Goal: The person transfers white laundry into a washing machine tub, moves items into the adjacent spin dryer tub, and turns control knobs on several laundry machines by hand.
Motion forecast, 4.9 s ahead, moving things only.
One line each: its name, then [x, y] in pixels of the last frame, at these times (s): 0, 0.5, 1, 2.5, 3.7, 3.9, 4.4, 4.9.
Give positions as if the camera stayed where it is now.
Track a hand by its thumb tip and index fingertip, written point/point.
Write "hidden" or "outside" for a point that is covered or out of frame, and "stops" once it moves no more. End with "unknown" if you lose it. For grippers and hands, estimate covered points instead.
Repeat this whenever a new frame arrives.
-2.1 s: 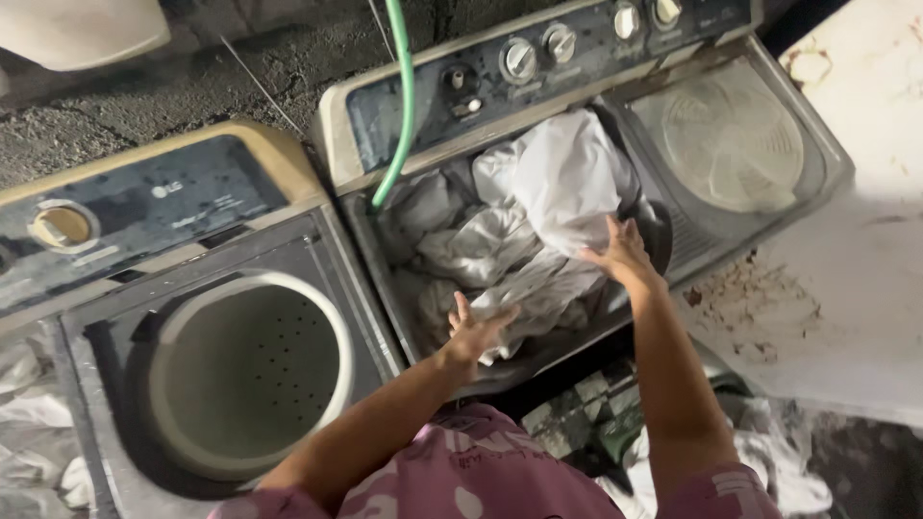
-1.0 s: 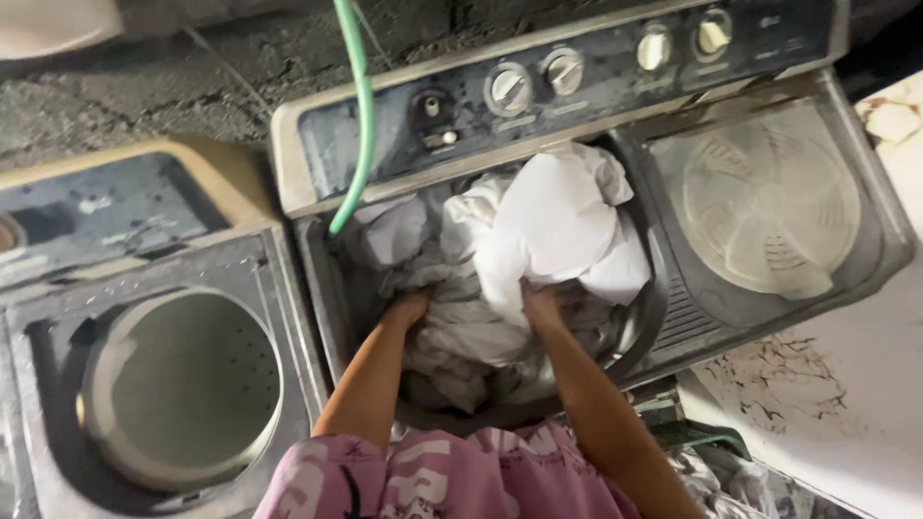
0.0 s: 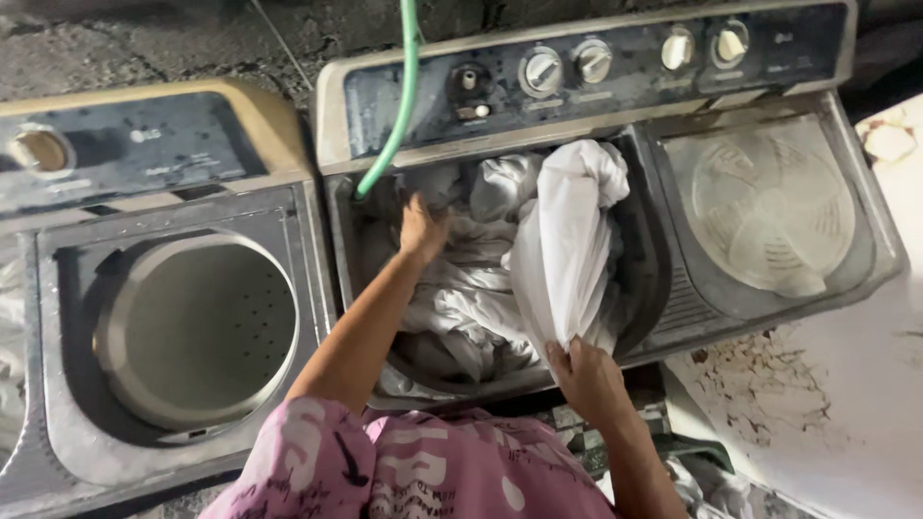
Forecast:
bright white cloth: [568, 245] [577, 256] [557, 262] stops
wet white sheet: [464, 296] [464, 296] [474, 275] [461, 297] [412, 303] [410, 304] [427, 299] [399, 308]
white control knob: [542, 71] [542, 71] [549, 71] hidden [498, 81] stops
left hand: [449, 209]/[422, 194] [434, 208]/[410, 210] [456, 273]/[445, 264] [451, 255]/[435, 253] [320, 309]/[321, 284] [357, 274]/[355, 250] [452, 224]/[444, 217] [381, 249]/[375, 221]
right hand: [552, 343]/[565, 359] [559, 245]/[574, 235] [541, 74]/[558, 74] [474, 12]/outside [397, 221]/[409, 207] [417, 237]/[421, 247] [428, 308]/[433, 282] [419, 282]/[424, 271]

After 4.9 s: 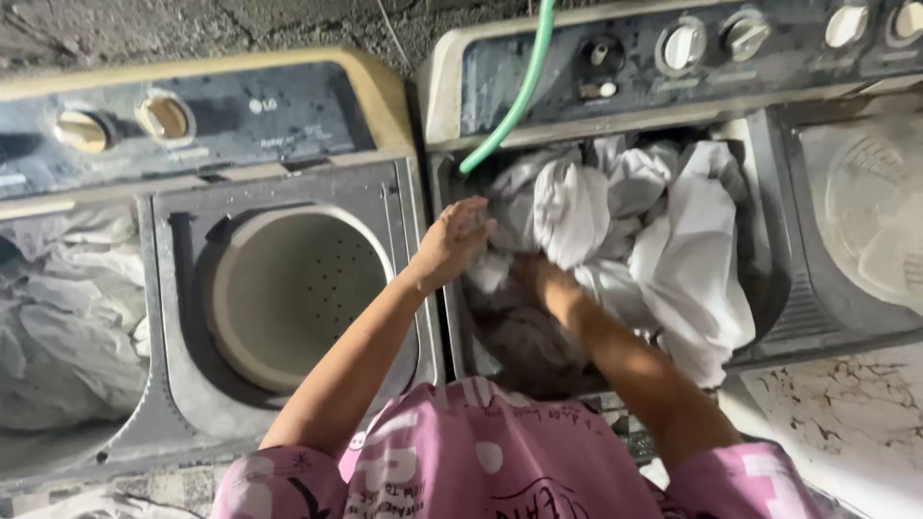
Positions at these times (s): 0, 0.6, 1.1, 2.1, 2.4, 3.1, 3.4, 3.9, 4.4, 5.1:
wet white sheet: [512, 296] [567, 303] [520, 339] [415, 324] [428, 306] [429, 309] [427, 287] [432, 278] [413, 314] [411, 307]
left hand: [488, 229]/[479, 199] [554, 311]/[553, 276] [513, 345]/[524, 307] [318, 271]/[315, 244] [547, 309]/[512, 279] [352, 274]/[344, 284] [362, 264]/[345, 271] [525, 263]/[522, 233] [425, 302]/[419, 292] [468, 249]/[458, 232]
right hand: [509, 264]/[515, 253] [532, 307]/[545, 294] [537, 352]/[573, 299] [514, 354]/[515, 318] [526, 332]/[537, 298] [382, 303]/[382, 296] [395, 319]/[379, 275] [529, 264]/[521, 260] [482, 311]/[492, 294] [512, 331]/[526, 308]

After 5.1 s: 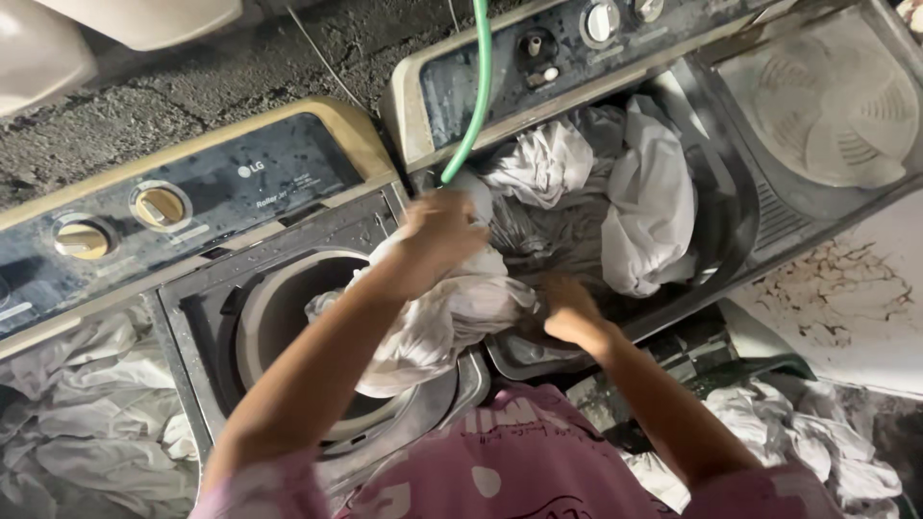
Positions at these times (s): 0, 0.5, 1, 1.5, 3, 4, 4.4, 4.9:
wet white sheet: [430, 310] [433, 306] [428, 292] [419, 305] [404, 300] [419, 291] [433, 283] [442, 305]
left hand: [473, 238]/[458, 227] [486, 260]/[477, 256] [394, 278]/[411, 266] [464, 221]/[453, 205] [484, 274]/[483, 263] [437, 314]/[418, 295] [482, 299]/[460, 275] [456, 303]/[454, 282]
right hand: [527, 311]/[535, 286] [521, 298]/[518, 281] [414, 275]/[409, 273] [517, 307]/[496, 266] [516, 260]/[515, 220] [559, 232]/[568, 192] [510, 251]/[501, 236] [518, 270]/[522, 241]

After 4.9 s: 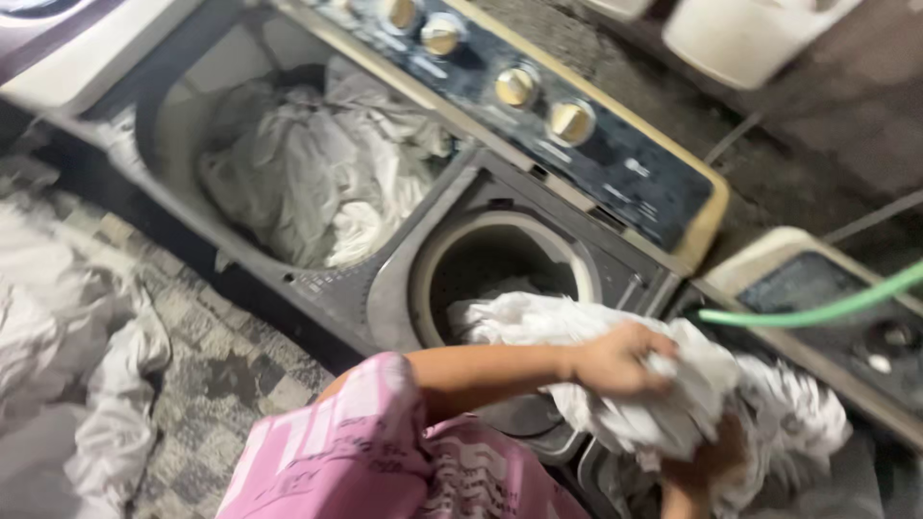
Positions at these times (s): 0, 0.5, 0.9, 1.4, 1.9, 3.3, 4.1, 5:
wet white sheet: [620, 368] [656, 352] [641, 346] [631, 352] [589, 360] [602, 346] [601, 357] [621, 340]
left hand: [665, 386]/[679, 373] [620, 315]/[638, 279] [709, 446]/[713, 400] [722, 421]/[724, 401] [676, 401]/[677, 394] [567, 288]/[577, 257] [569, 350]/[578, 314] [559, 357]/[562, 334]
right hand: [685, 419]/[715, 409] [720, 427]/[771, 421] [790, 407]/[829, 435] [801, 403]/[800, 402] [683, 403]/[673, 396] [706, 414]/[695, 411] [706, 358]/[692, 356] [685, 385]/[699, 390]

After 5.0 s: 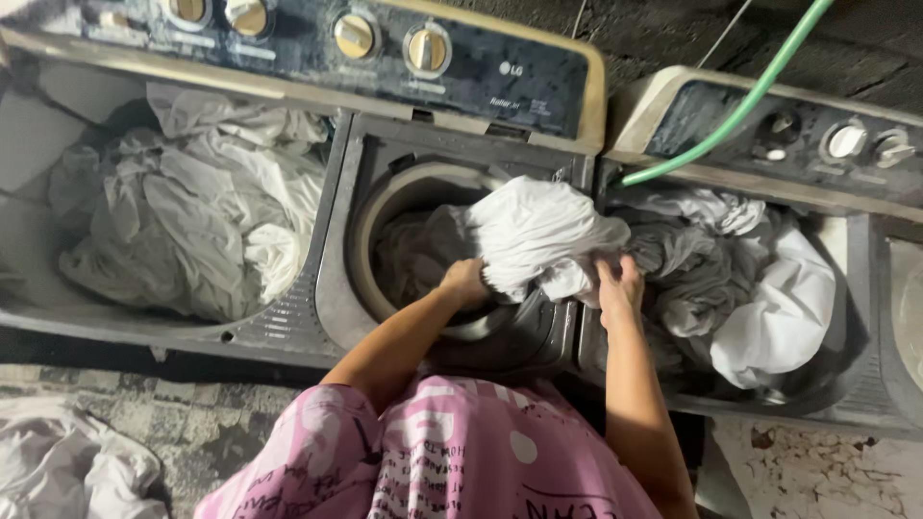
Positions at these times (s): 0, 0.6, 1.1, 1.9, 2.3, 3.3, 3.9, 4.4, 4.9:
wet white sheet: [531, 242] [418, 192] [421, 251] [421, 257] [434, 250] [455, 242] stops
wet grayish-white sheet: [678, 324] [678, 324] [678, 324] hidden hidden [641, 306] [718, 289] [714, 301] [759, 293]
left hand: [487, 284]/[481, 263] [369, 147]/[344, 164] [438, 332]/[415, 322] [432, 345]/[395, 340] [433, 345]/[401, 332] [460, 301]/[456, 281] [652, 321]/[683, 255] [697, 339]/[685, 316] [643, 306]/[634, 288]
right hand: [595, 255]/[608, 253] [543, 197]/[551, 191] [464, 221]/[462, 218] [430, 235]/[437, 228] [435, 243]/[446, 234] [690, 275]/[723, 244] [673, 326]/[679, 313] [657, 358]/[744, 320] [689, 313]/[728, 274]

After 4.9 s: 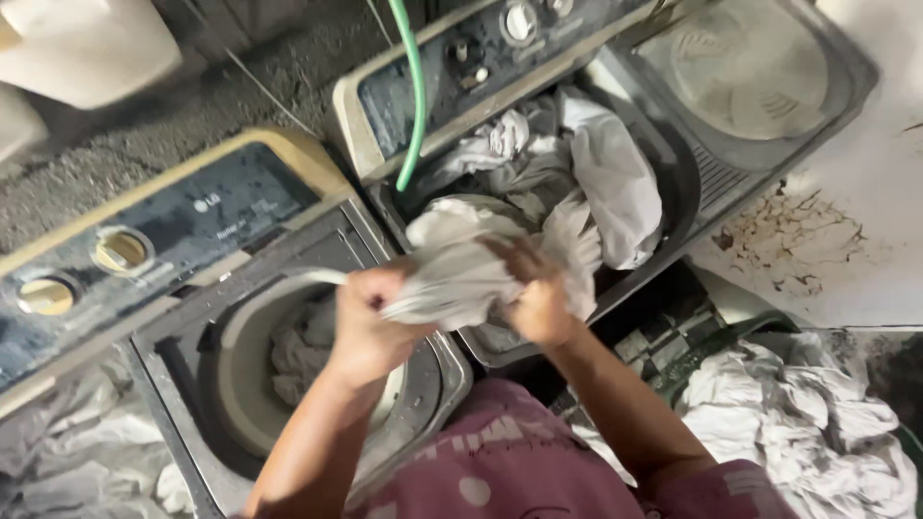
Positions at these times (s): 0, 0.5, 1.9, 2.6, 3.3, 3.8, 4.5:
wet grayish-white sheet: [483, 267] [398, 278] [344, 299] [396, 268] [399, 271] [422, 260] [393, 279]
left hand: [441, 320]/[415, 318] [244, 397]/[237, 395] [226, 436]/[219, 395] [432, 289]/[398, 227] [492, 216]/[465, 205] [433, 253]/[417, 252] [301, 257]/[275, 238]
right hand: [495, 281]/[489, 235] [311, 325]/[256, 305] [224, 340]/[234, 313] [567, 211]/[559, 178] [511, 295]/[505, 268] [461, 262]/[462, 237] [527, 272]/[523, 244]

